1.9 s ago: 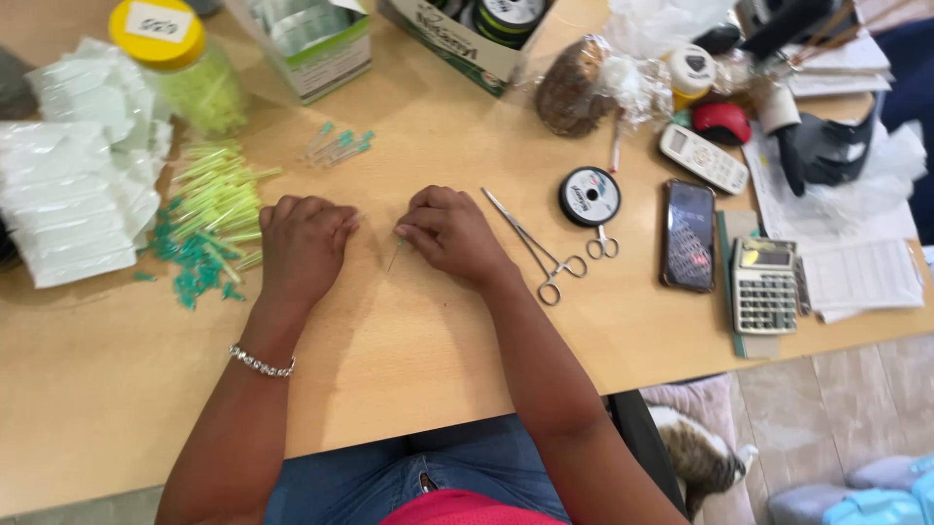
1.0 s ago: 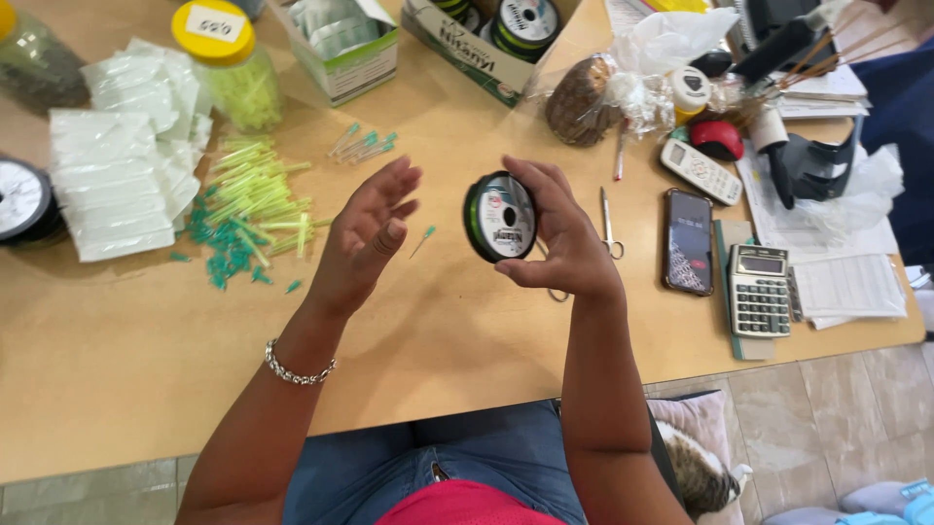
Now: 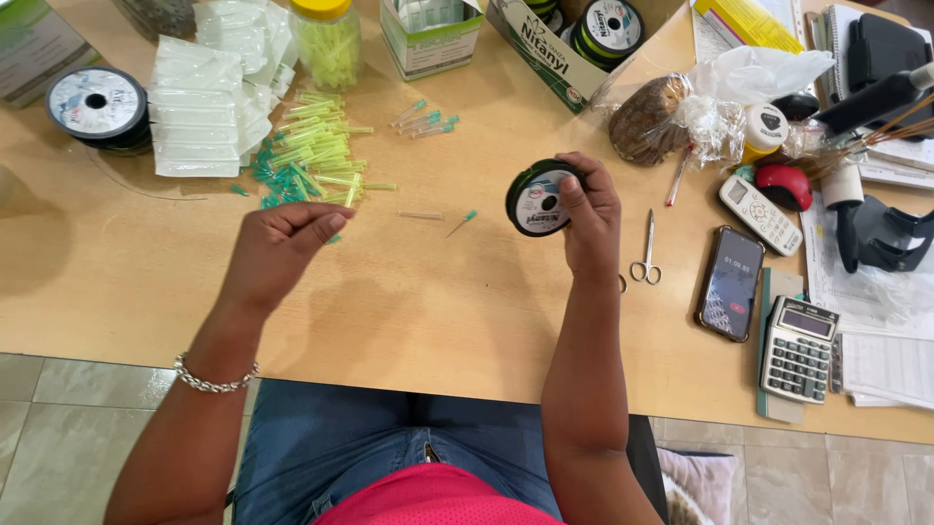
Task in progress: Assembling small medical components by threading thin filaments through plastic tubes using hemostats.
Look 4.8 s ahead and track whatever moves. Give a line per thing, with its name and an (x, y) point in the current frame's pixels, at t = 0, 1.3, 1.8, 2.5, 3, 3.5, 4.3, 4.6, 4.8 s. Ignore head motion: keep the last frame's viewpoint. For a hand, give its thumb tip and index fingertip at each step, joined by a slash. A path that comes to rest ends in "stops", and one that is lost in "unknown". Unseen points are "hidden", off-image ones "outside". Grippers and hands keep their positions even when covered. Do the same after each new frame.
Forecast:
small black Nitanyl line spool: (546, 198) (526, 262) (526, 262) (526, 262) (537, 243) stops
small steel scissors: (648, 251) (648, 251) (648, 251) (648, 251) (648, 251) (647, 248) (626, 231) (525, 241) (524, 229)
thin nylon filament: (423, 209) (467, 222) (457, 227) (467, 241) (473, 250) (485, 248) (490, 245) (491, 251) (492, 254)
right hand: (572, 176)/(568, 157) (525, 234)/(520, 226) (510, 237)/(511, 230) (511, 231)/(508, 230) (520, 219)/(534, 210) (644, 266)/(657, 261) (599, 248)/(613, 253) (530, 230)/(519, 264) (521, 231)/(517, 253)

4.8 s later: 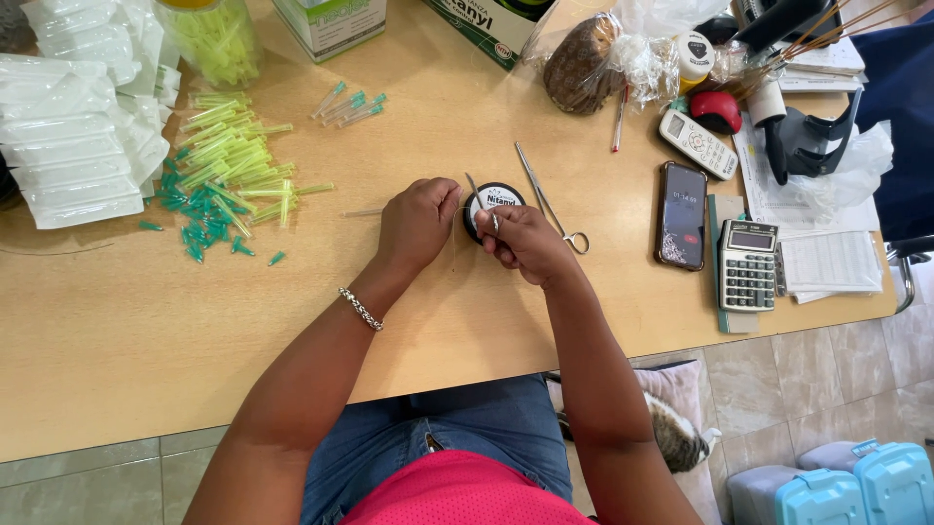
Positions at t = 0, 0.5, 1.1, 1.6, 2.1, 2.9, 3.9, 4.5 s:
small black Nitanyl line spool: (495, 210) (495, 210) (506, 146) (518, 138) stops
small steel scissors: (483, 207) (594, 195) stops
needle with teal hub: (414, 204) (414, 204) (414, 204) (413, 200) (412, 196) (370, 165) (366, 181) (366, 181)
thin nylon filament: (454, 236) (379, 144) (362, 172) (398, 193) (421, 183) (456, 167) (404, 203) (400, 207)
left hand: (460, 191)/(457, 196) (377, 143)/(383, 137) (362, 172)/(361, 162) (400, 194)/(398, 189) (409, 188)/(404, 182) (372, 163)/(371, 162) (366, 173)/(355, 153) (366, 173)/(356, 155)
right hand: (480, 209)/(480, 231) (600, 219)/(605, 217) (490, 181)/(502, 145) (400, 198)/(401, 181) (611, 130)/(609, 133) (457, 165)/(463, 163) (415, 201)/(419, 200) (411, 203)/(414, 201)

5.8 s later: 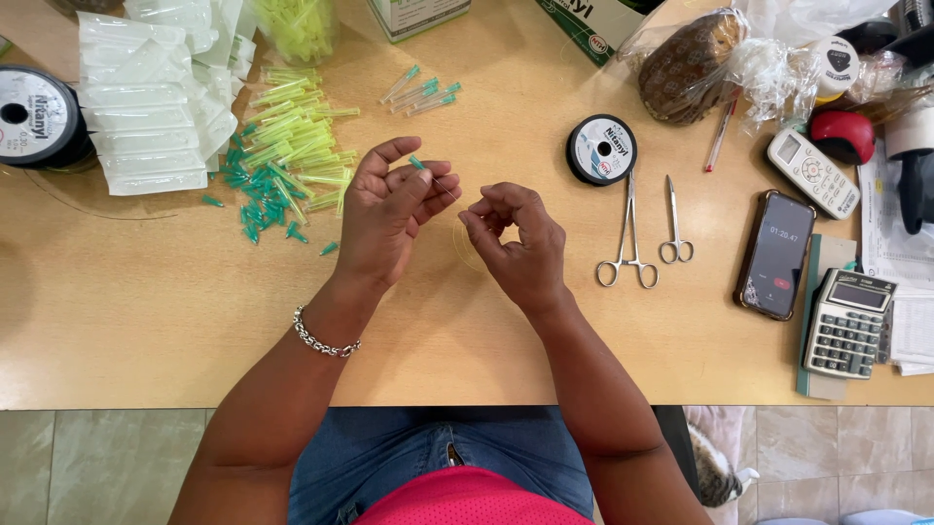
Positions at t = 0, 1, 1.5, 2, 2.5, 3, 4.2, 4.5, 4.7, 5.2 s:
needle with teal hub: (423, 171) (408, 161) (432, 176) (474, 229) stops
thin nylon filament: (457, 219) (459, 216) (459, 215) (480, 212) (489, 223) (498, 233) (492, 196) (504, 186) (482, 210) (482, 211)
left hand: (427, 174)/(415, 145) (411, 164)/(399, 138) (433, 178)/(421, 148) (475, 229)/(476, 208) (474, 241)/(479, 221) stops
right hand: (469, 213)/(489, 192) (461, 222)/(486, 191) (466, 218)/(490, 194) (474, 205)/(479, 192) (651, 146)/(641, 150) (472, 209)/(476, 194) (496, 197)/(502, 184) (511, 184)/(513, 181) (483, 206)/(490, 203) (481, 207)/(484, 203)

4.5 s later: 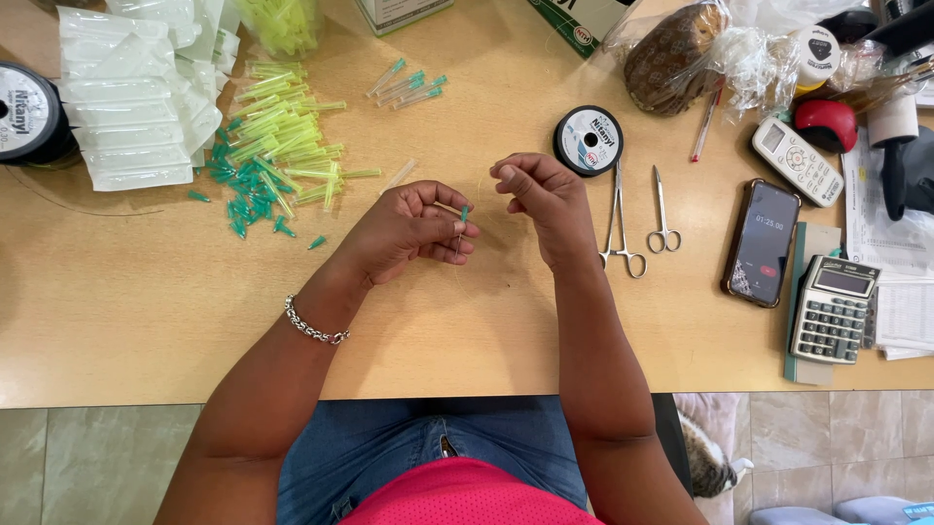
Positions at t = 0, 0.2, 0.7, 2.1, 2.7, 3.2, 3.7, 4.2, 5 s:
long steel hemostat: (617, 222) (617, 222) (617, 222) (617, 222) (617, 222) (617, 222) (618, 222) (618, 236) (470, 267)
needle with teal hub: (463, 223) (463, 224) (462, 224) (443, 189) (445, 182) (450, 181) (458, 183) (450, 178) (453, 171)
thin nylon filament: (492, 175) (470, 199) (471, 200) (467, 192) hidden hidden hidden hidden hidden
left hand: (464, 229)/(468, 209) (466, 231)/(470, 211) (465, 230)/(470, 210) (445, 194)/(444, 172) (450, 188)/(439, 167) (438, 184)/(430, 176) (442, 188)/(434, 178) (431, 179)/(426, 172) (434, 174)/(426, 171)
right hand: (499, 173)/(501, 170) (471, 194)/(478, 191) (470, 196)/(473, 192) (477, 186)/(473, 181) (455, 199)/(460, 192) (535, 207)/(541, 182) (602, 268)/(626, 254) (613, 292)/(642, 275) (467, 359)/(454, 321)

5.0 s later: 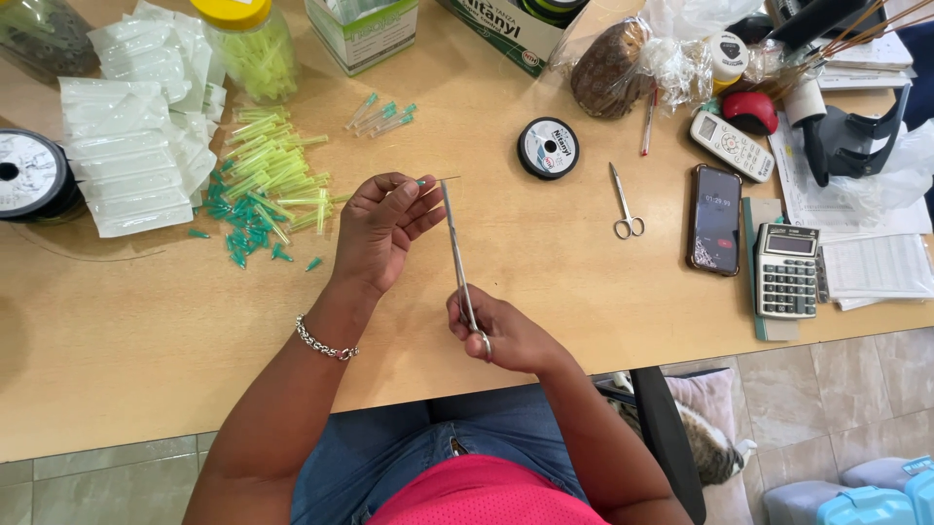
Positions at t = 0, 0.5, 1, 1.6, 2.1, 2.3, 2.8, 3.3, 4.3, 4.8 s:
long steel hemostat: (458, 265) (443, 245) (442, 247) (442, 248) (444, 249) (445, 249) (449, 251) (449, 254) (454, 290) (454, 290)
needle with teal hub: (432, 181) (429, 182) (433, 185) (434, 186) (434, 187) (436, 185) (437, 195) (440, 192) (437, 178) (445, 197)
left hand: (415, 184)/(408, 184) (415, 187)/(407, 186) (418, 189)/(420, 187) (419, 190)/(424, 191) (422, 190)/(425, 192) (422, 190)/(424, 190) (427, 196)/(432, 201) (426, 195)/(431, 198) (411, 185)/(424, 186) (428, 196)/(439, 201)
right hand: (466, 347)/(449, 320) (436, 310)/(443, 306) (435, 311)/(448, 308) (433, 315)/(451, 308) (432, 312)/(451, 308) (431, 309)/(450, 309) (464, 319)/(460, 329) (436, 322)/(454, 321) (478, 271)/(478, 255) (454, 188)/(456, 193)

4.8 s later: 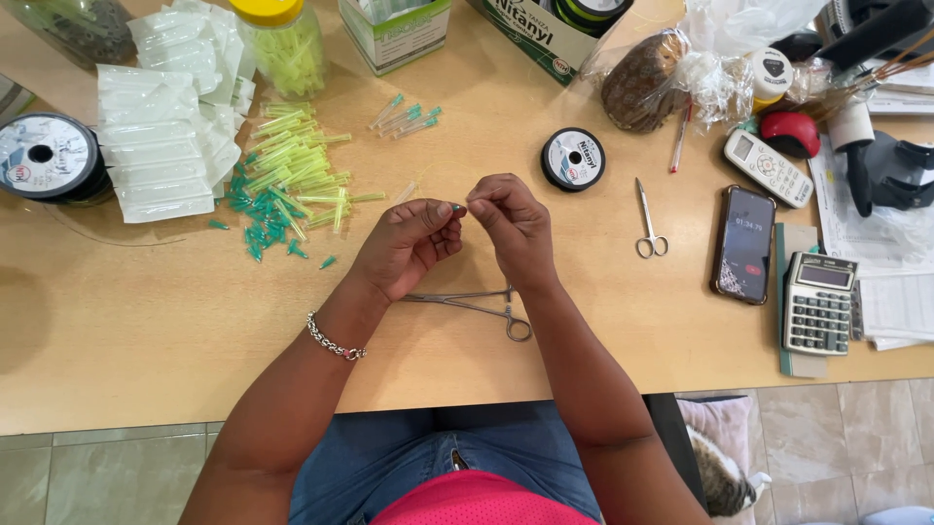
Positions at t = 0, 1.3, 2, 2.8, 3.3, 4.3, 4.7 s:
needle with teal hub: (464, 207) hidden hidden (453, 214) (462, 222) stops
thin nylon filament: hidden hidden hidden (450, 220) (458, 230) stops
left hand: (447, 206)/(457, 211) (373, 236)/(369, 234) (451, 217)/(444, 222) (447, 217)/(449, 214) (455, 228)/(457, 225) (456, 232)/(457, 228) (458, 236)/(460, 231)
right hand: (474, 200)/(475, 205) (467, 209)/(476, 209) (465, 209)/(471, 208) (466, 201)/(457, 199) (467, 202)/(464, 208) (467, 202)/(467, 211) (465, 207)/(468, 215)

